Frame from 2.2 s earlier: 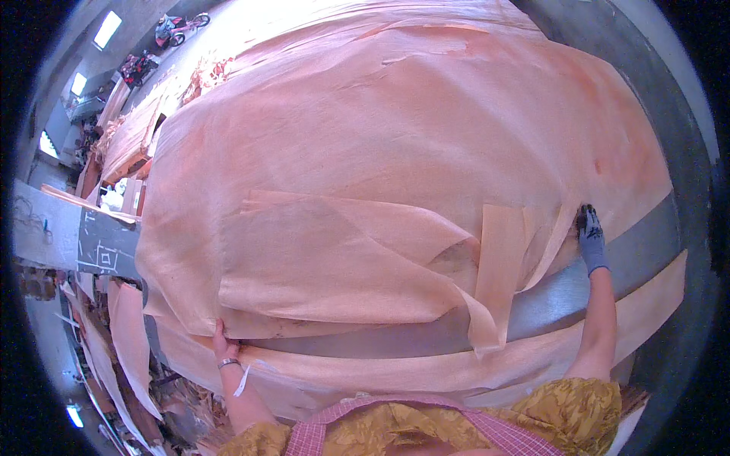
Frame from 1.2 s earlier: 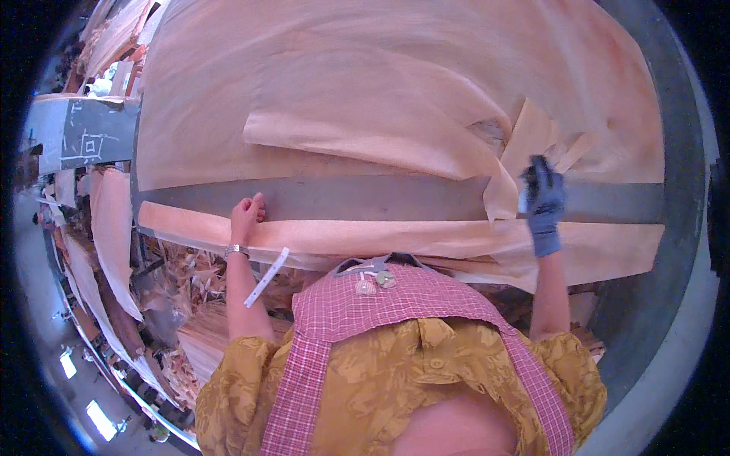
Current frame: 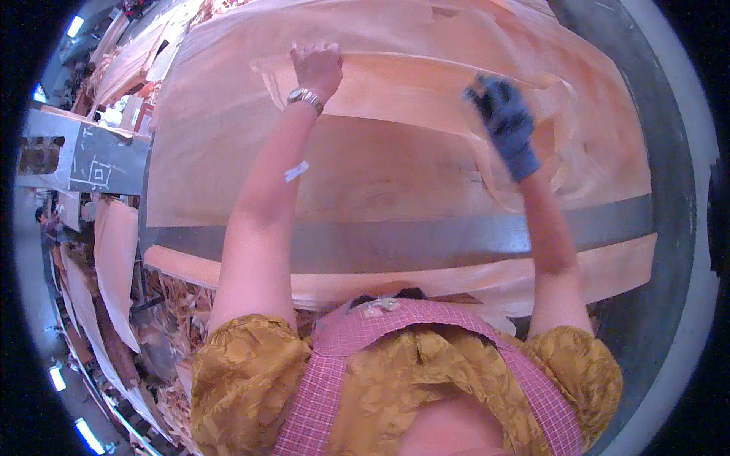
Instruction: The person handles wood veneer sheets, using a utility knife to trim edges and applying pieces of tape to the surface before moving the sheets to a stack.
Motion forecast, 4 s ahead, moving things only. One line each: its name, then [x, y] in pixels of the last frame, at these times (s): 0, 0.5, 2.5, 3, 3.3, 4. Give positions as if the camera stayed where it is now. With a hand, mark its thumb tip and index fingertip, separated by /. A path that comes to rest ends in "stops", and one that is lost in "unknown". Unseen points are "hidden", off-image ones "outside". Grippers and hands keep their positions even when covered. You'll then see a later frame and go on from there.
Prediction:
torn veneer offcut: [394, 85] [394, 94] [366, 163] [352, 157] [330, 133] [330, 133]
utility knife: [476, 93] [492, 117] [475, 181] [477, 160] [329, 183] [350, 150]
white tape strip: [297, 171] [316, 231] [319, 296] [328, 297] [328, 300] [332, 295]
left hand: [336, 61]/[333, 59] [379, 119]/[386, 135] [303, 209]/[303, 221] [306, 213]/[283, 216] [308, 209]/[272, 200] [313, 207]/[296, 182]
right hand: [474, 98]/[481, 80] [487, 128]/[484, 116] [471, 195]/[480, 185] [470, 167]/[471, 153] [340, 187]/[336, 181] [355, 151]/[351, 151]

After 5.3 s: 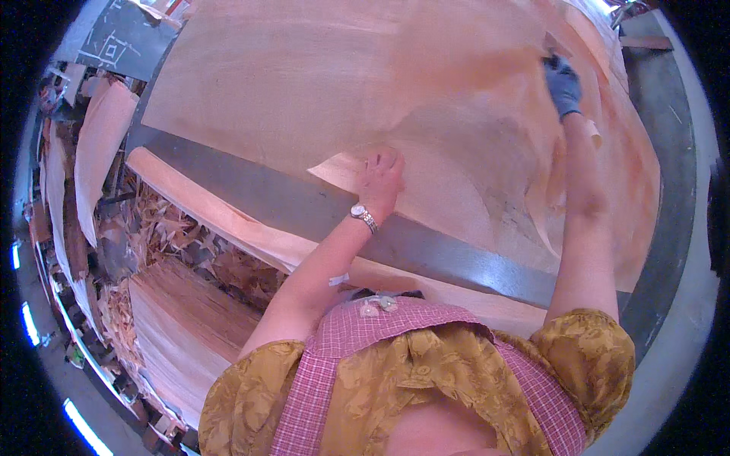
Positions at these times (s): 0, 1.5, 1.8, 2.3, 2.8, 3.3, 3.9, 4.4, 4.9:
torn veneer offcut: [473, 63] [516, 73] stops
half-round veneer patch: [416, 188] [433, 190] stops
utility knife: [551, 57] [395, 260] [450, 232] [391, 145] [387, 164] [478, 160] [522, 200] [527, 224] [520, 319]
white tape strip: [339, 279] [362, 277] [417, 233] [355, 146] [364, 151] [371, 157] stops
short white tape piece: hidden hidden hidden hidden hidden hidden [508, 205] [501, 222] [506, 222]
left hand: [400, 182]/[402, 159] [411, 172]/[401, 161] [395, 181]/[395, 163] [378, 180]/[363, 164] [383, 186]/[379, 156] [434, 192]/[438, 158] [476, 209]/[483, 175] [471, 202]/[483, 172] [435, 212]/[450, 178]
right hand: [540, 61]/[546, 50] [395, 269]/[393, 264] [440, 239]/[441, 230] [379, 159]/[378, 164] [394, 166]/[398, 165] [475, 172]/[482, 166] [509, 205]/[509, 208] [511, 223]/[519, 220] [508, 307]/[506, 309]

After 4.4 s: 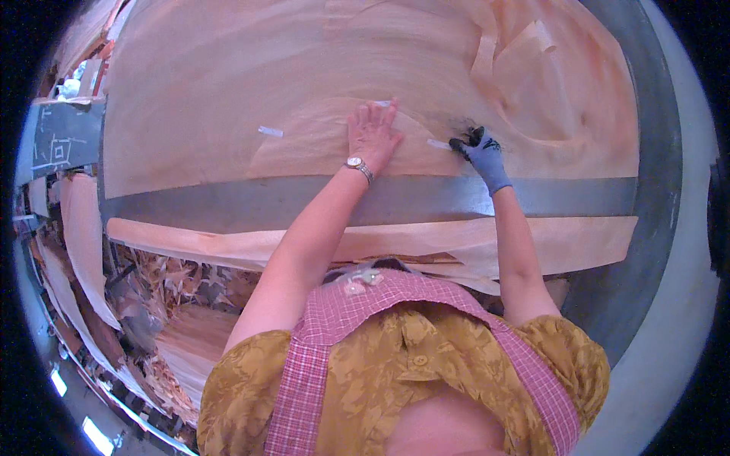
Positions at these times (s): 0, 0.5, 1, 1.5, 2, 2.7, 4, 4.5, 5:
utility knife: [472, 136] [503, 238] [308, 317] [250, 292] [176, 279] [141, 235] [147, 231] [149, 204] [131, 238]
bundle of long veneer sheets: [376, 242] [376, 242] [376, 242] [376, 242] [169, 242] [159, 238] [144, 226] [148, 213] [139, 261]
thin bamboo stick: hidden hidden hidden hidden hidden hidden [161, 219] [172, 228] [162, 256]
left hand: [399, 137]/[395, 102] [358, 160]/[358, 122] [185, 183]/[177, 160] [132, 233]/[121, 215] [133, 235]/[131, 224] [127, 208]/[128, 201] [108, 194]/[113, 197] [100, 175]/[110, 173] [95, 247]/[101, 245]
right hand: [451, 141]/[464, 135] [484, 229]/[485, 232] [304, 314]/[303, 310] [242, 286]/[244, 281] [171, 277]/[173, 274] [134, 227]/[144, 236] [142, 223]/[152, 233] [144, 201]/[154, 211] [128, 232]/[136, 243]

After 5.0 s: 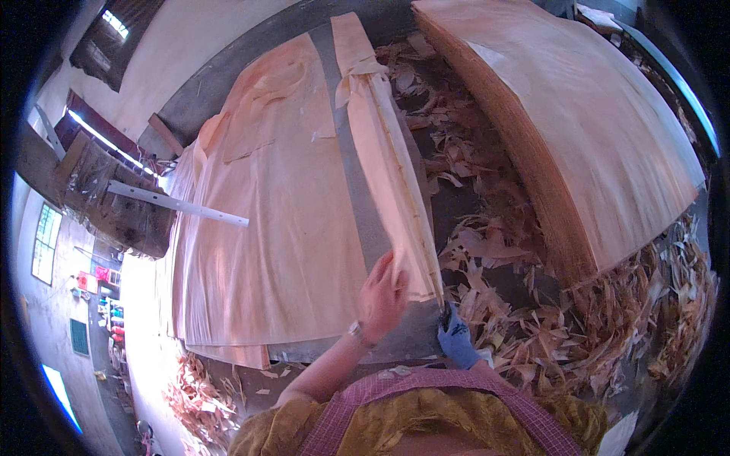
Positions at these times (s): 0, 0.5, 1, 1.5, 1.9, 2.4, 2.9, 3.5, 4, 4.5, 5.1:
utility knife: [445, 316] [439, 315] [449, 287] [528, 264] [621, 236] [680, 182] [701, 154] [701, 159] [689, 172] [682, 189] [677, 185]
bundle of long veneer sheets: [388, 171] [431, 161] [412, 146] [458, 156] [530, 138] [579, 109] [625, 88] [647, 98] [632, 103] [626, 109] [621, 109]
thin bamboo stick: [405, 188] [446, 298] [450, 275] [524, 197] [578, 120] hidden hidden hidden hidden hidden hidden
left hand: [403, 274]/[396, 258] [499, 254]/[494, 235] [435, 254]/[426, 238] [459, 257]/[450, 242] [499, 247]/[486, 238] [493, 250]/[501, 257] [580, 183]/[588, 197] [610, 170]/[608, 170] [589, 188]/[585, 192] [595, 181]/[587, 181] [581, 190]/[573, 186]
right hand: [437, 321]/[448, 302] [435, 318]/[451, 299] [442, 288]/[452, 272] [514, 263]/[509, 256] [612, 226]/[613, 232] [680, 174]/[673, 162] [696, 140]/[696, 142] [697, 150]/[694, 150] [687, 168]/[684, 167] [679, 185]/[677, 182] [675, 185]/[674, 183]

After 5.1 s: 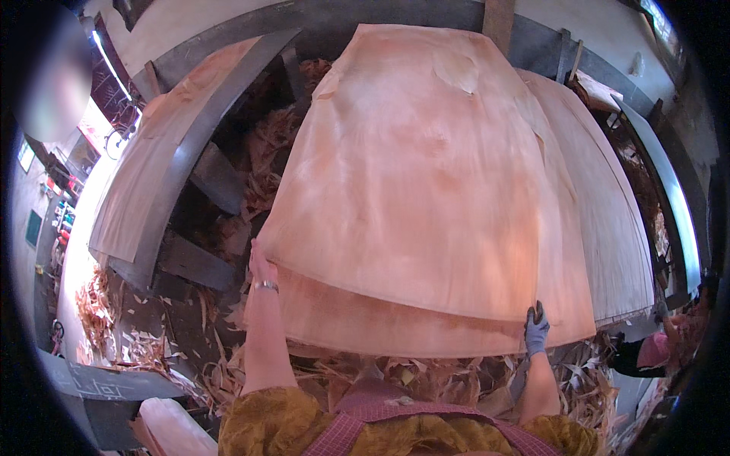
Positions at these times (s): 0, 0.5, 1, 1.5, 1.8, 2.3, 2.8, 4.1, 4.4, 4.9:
utility knife: [538, 311] [539, 313] [542, 313] [548, 316] [555, 331] [555, 334] [555, 337] stops
bundle of long veneer sheets: [411, 171] [407, 177] [403, 179] [398, 180] [407, 189] [416, 196] [408, 218] [422, 275] [435, 274] [453, 224]
left hand: [252, 243]/[258, 237] [246, 232]/[251, 227] [245, 213]/[242, 211] [247, 254]/[248, 251] [266, 287]/[271, 284] [279, 312]/[281, 310] [276, 315]/[277, 313] [271, 318]/[269, 317] [259, 313]/[265, 314] [397, 332]/[392, 316]
right hand: [529, 310]/[535, 305] [531, 311]/[539, 304] [535, 312]/[543, 304] [542, 314]/[550, 305] [548, 326]/[557, 317] [551, 329]/[560, 318] [552, 340]/[560, 327] [549, 341]/[558, 330] [549, 341]/[556, 332] [549, 344]/[562, 329]

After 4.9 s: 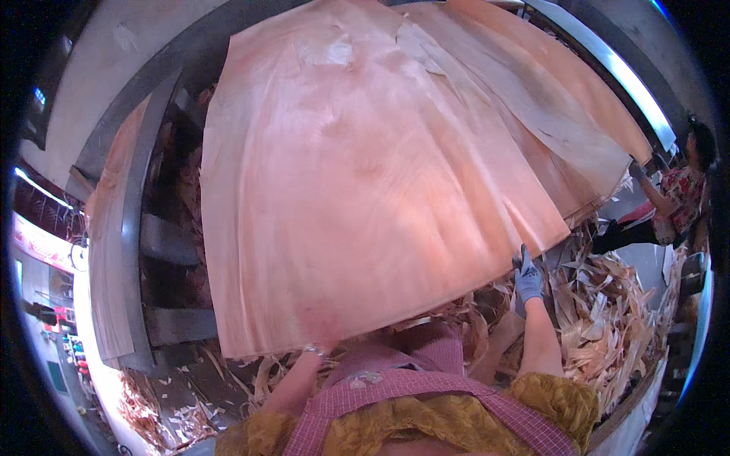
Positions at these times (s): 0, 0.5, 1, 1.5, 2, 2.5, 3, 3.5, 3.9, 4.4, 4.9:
utility knife: [519, 262] [540, 284] [540, 274] [536, 280] [538, 283] [532, 288] [541, 283] [564, 242] [564, 187] [563, 152] [580, 178]
bundle of long veneer sheets: [354, 188] [395, 155] [396, 147] [398, 150] [358, 161] [358, 161] [415, 134] [412, 139] [404, 128] [389, 138] [389, 138]
thin bamboo stick: [513, 245] [532, 273] [539, 267] [532, 269] [533, 268] [525, 273] [535, 272] [541, 198] [526, 118] [526, 97] [529, 104]
left hand: [342, 314]/[332, 301] [418, 283]/[400, 275] [404, 285]/[390, 278] [407, 277]/[391, 276] [517, 208]/[517, 195] [516, 216]/[527, 209] [549, 190]/[552, 186] [569, 177]/[573, 172] [566, 181]/[568, 175] [546, 214]/[544, 188] [516, 280]/[520, 244]
right hand: [518, 267]/[527, 247] [535, 284]/[539, 279] [535, 274]/[531, 276] [532, 279]/[535, 277] [536, 285]/[541, 282] [530, 289]/[533, 287] [537, 286]/[541, 284] [561, 241]/[564, 245] [562, 185]/[563, 188] [561, 152]/[561, 151] [578, 173]/[581, 176]

